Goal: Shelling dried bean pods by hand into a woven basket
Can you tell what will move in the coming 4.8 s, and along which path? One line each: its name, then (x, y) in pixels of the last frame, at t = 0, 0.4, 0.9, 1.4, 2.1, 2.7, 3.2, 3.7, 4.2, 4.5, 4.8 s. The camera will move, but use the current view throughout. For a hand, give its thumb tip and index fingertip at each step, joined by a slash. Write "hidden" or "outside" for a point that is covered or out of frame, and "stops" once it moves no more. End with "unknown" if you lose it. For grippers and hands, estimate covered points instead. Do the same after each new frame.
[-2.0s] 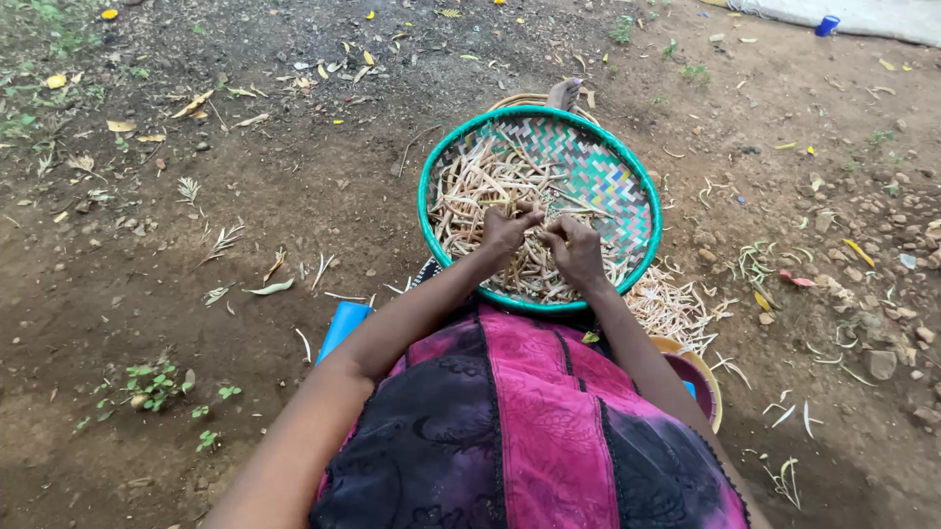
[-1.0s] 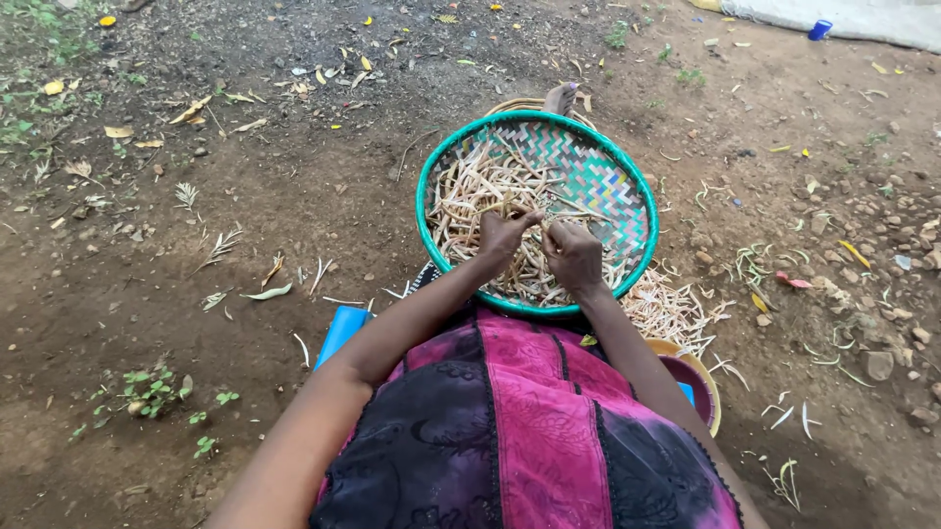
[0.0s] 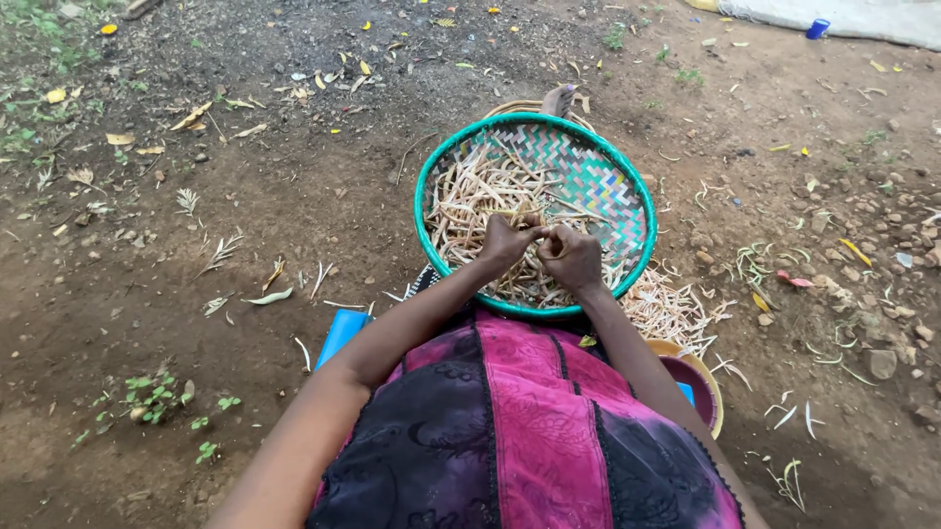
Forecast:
right hand: (550, 240)/(550, 244) (555, 231)/(554, 234) (559, 229)/(551, 234) (548, 227)/(544, 224) (549, 227)/(550, 231) (559, 227)/(556, 231) (549, 224)/(553, 224) (556, 224)/(551, 227) (553, 225)/(550, 226) (561, 228)/(555, 231) (562, 224)/(557, 228)

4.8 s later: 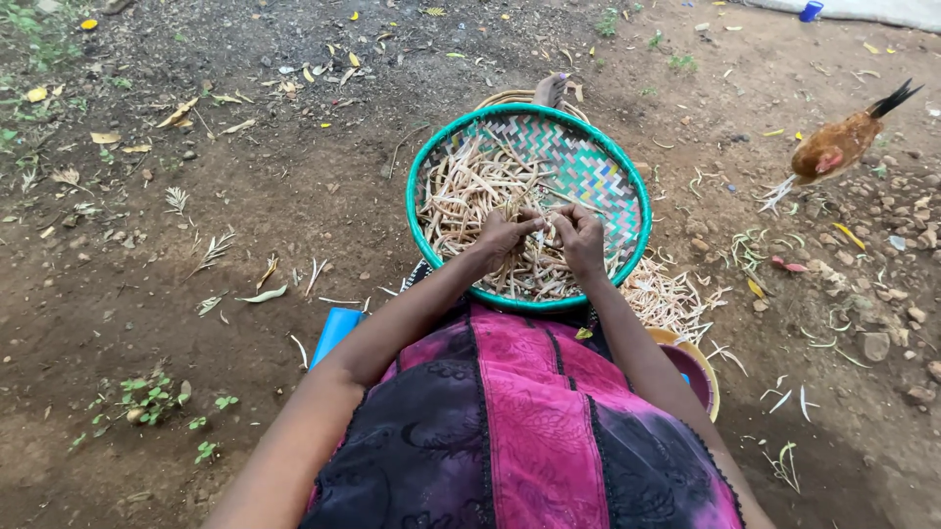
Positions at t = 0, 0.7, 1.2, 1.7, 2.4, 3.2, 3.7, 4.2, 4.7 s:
left hand: (545, 222)/(539, 220) (529, 209)/(529, 216) (528, 210)/(520, 212) (535, 213)/(526, 215) (546, 210)/(536, 212) (537, 211)/(528, 218) (538, 206)/(529, 210) (539, 217)/(528, 217) (528, 211)/(520, 217)
right hand: (554, 215)/(550, 219) (540, 215)/(543, 215) (528, 221)/(531, 214) (538, 216)/(534, 214) (544, 216)/(541, 220) (536, 219)/(535, 220) (536, 219)/(532, 215) (533, 218)/(535, 217) (527, 226)/(532, 237)

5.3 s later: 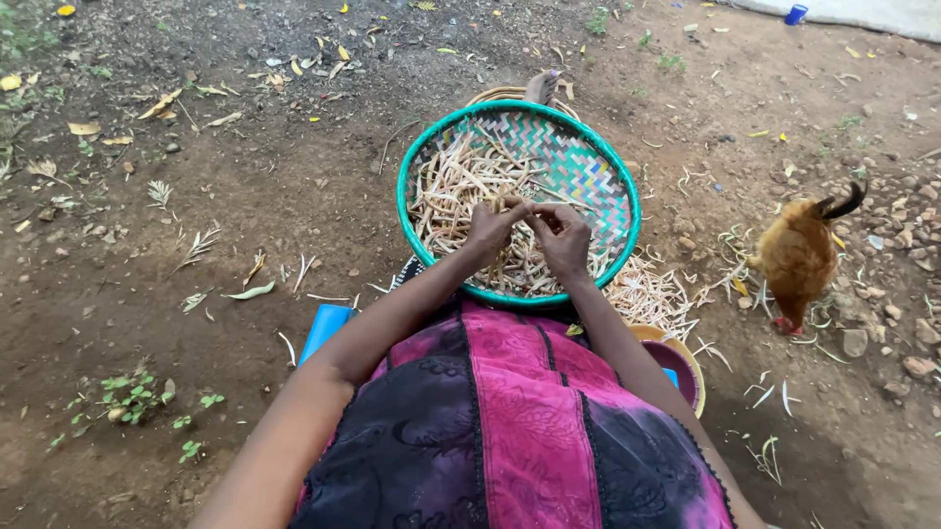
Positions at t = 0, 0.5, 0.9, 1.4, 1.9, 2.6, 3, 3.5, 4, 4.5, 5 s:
handful of dried bean pods: (509, 204) (506, 202) (506, 203) (510, 204) (510, 206) (506, 192) (522, 187) (693, 117) hidden hidden hidden
dried bean pod: hidden hidden hidden hidden hidden hidden hidden hidden (547, 209) (533, 199) (523, 207)
left hand: (535, 203)/(527, 207) (529, 199)/(521, 204) (530, 199)/(520, 205) (533, 204)/(526, 213) (532, 215)/(527, 209) (521, 207)/(520, 207) (540, 184)/(534, 207) (550, 262)/(548, 219) (541, 241)/(545, 232) (524, 206)/(492, 164) (528, 202)/(527, 197)
right hand: (524, 212)/(530, 208) (532, 211)/(534, 209) (533, 209)/(531, 206) (539, 214)/(537, 216) (541, 210)/(538, 212) (517, 213)/(521, 179) (518, 211)/(510, 208) (667, 156)/(722, 125) (544, 199)/(539, 201) (545, 199)/(540, 191) (531, 207)/(529, 202)

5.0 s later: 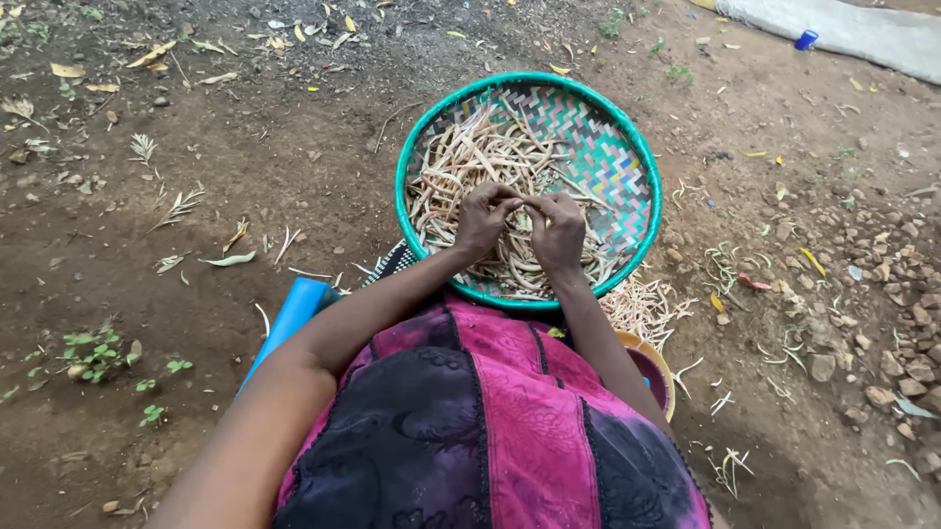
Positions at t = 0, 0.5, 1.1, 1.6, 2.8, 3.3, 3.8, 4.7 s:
small bunch of dried bean pods: hidden hidden hidden hidden hidden hidden (483, 190) (496, 204)
left hand: (523, 198)/(522, 194) (518, 201)/(511, 196) (512, 199)/(512, 198) (521, 205)/(515, 203) (516, 206)/(509, 207) (483, 186)/(497, 189) (482, 201)/(502, 184) (490, 213)/(509, 194)
right hand: (526, 204)/(524, 199) (513, 224)/(511, 213) (512, 211)/(513, 215) (521, 213)/(517, 223) (532, 206)/(527, 214) (531, 234)/(536, 208) (548, 219)/(541, 209) (550, 167)/(542, 167)

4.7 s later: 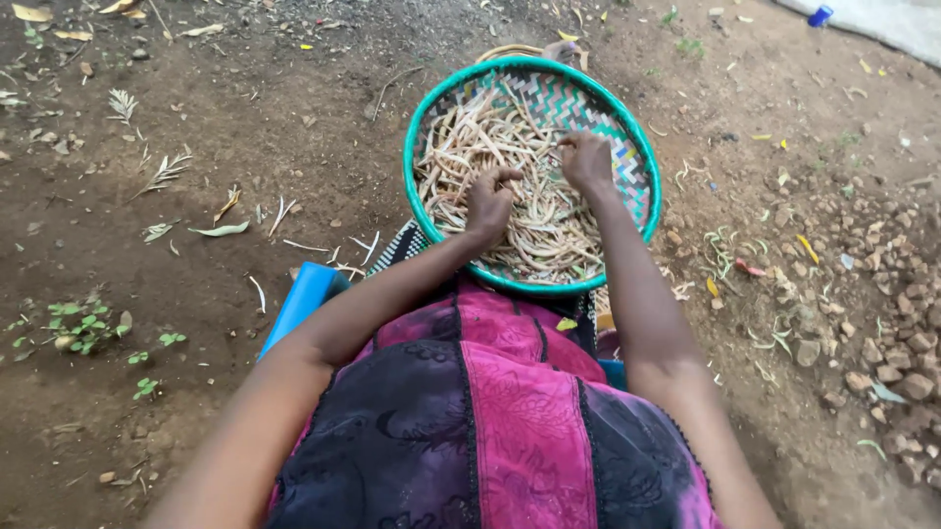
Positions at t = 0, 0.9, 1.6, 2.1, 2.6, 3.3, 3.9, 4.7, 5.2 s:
small bunch of dried bean pods: (510, 185) (533, 186) (524, 189) (522, 190) (524, 189) (532, 187) (538, 190) (528, 196) (526, 190)
left hand: (503, 195)/(525, 175) (545, 180)/(540, 172) (530, 178)/(529, 185) (527, 176)/(516, 181) (533, 176)/(525, 188) (535, 180)/(530, 184) (541, 182)/(537, 182) (532, 191)/(524, 195) (530, 191)/(519, 196)
right hand: (565, 146)/(556, 146) (533, 191)/(545, 181) (526, 197)/(520, 206) (522, 196)/(522, 198) (522, 196)/(527, 199) (542, 189)/(532, 193) (543, 188)/(546, 192) (534, 190)/(530, 205) (526, 212)/(529, 199)

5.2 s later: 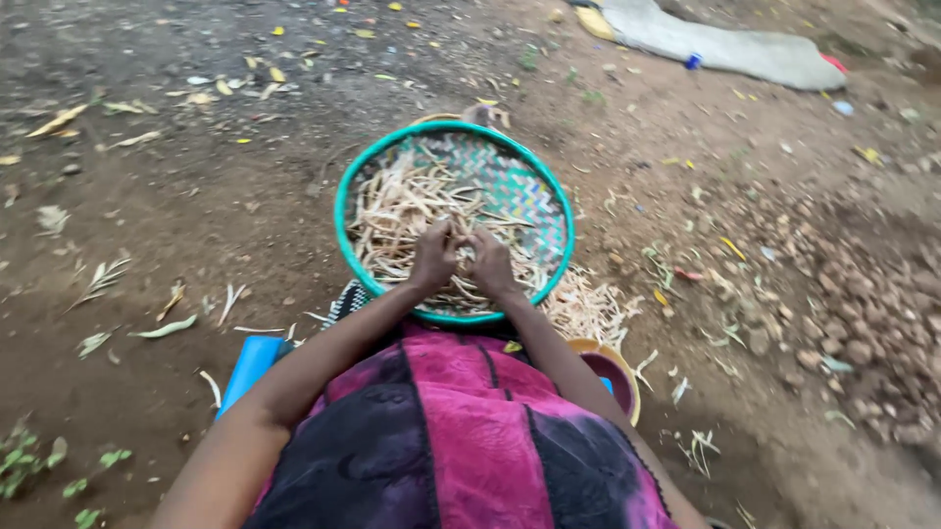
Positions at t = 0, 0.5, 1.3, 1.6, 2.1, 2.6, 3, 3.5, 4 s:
left hand: (465, 234)/(456, 240) (462, 231)/(456, 236) (470, 223)/(462, 216) (458, 219)/(460, 219) (470, 222)/(472, 230) (466, 218)/(463, 226) (472, 229)/(468, 237) (479, 235)/(464, 244) (471, 225)/(464, 243)
right hand: (466, 254)/(467, 242) (466, 234)/(466, 243) (468, 233)/(463, 228) (469, 237)/(466, 233) (478, 235)/(475, 239) (462, 237)/(459, 237) (473, 243)/(471, 245) (479, 239)/(476, 244) (469, 237)/(469, 238)

